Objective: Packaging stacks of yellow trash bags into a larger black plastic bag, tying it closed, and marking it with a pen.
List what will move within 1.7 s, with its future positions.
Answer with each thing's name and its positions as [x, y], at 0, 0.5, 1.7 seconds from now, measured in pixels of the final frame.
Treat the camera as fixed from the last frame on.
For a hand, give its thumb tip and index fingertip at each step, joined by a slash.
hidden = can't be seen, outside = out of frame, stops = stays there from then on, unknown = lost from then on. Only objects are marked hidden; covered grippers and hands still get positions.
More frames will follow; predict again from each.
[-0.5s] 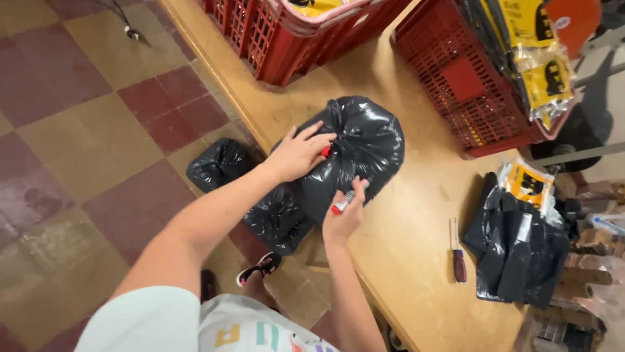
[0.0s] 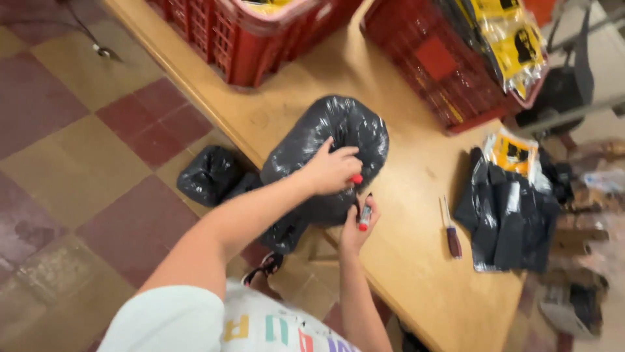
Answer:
tied black plastic bag bundle: [327, 154] [327, 159] [343, 162]
white marker pen with red end: [365, 214] [299, 239] [390, 249]
red marker cap: [356, 179] [356, 175] [344, 237]
left hand: [352, 185]/[355, 172] [354, 183]/[354, 170] [348, 250]/[340, 243]
right hand: [355, 205]/[369, 200] [293, 227]/[298, 211] [380, 243]/[380, 236]

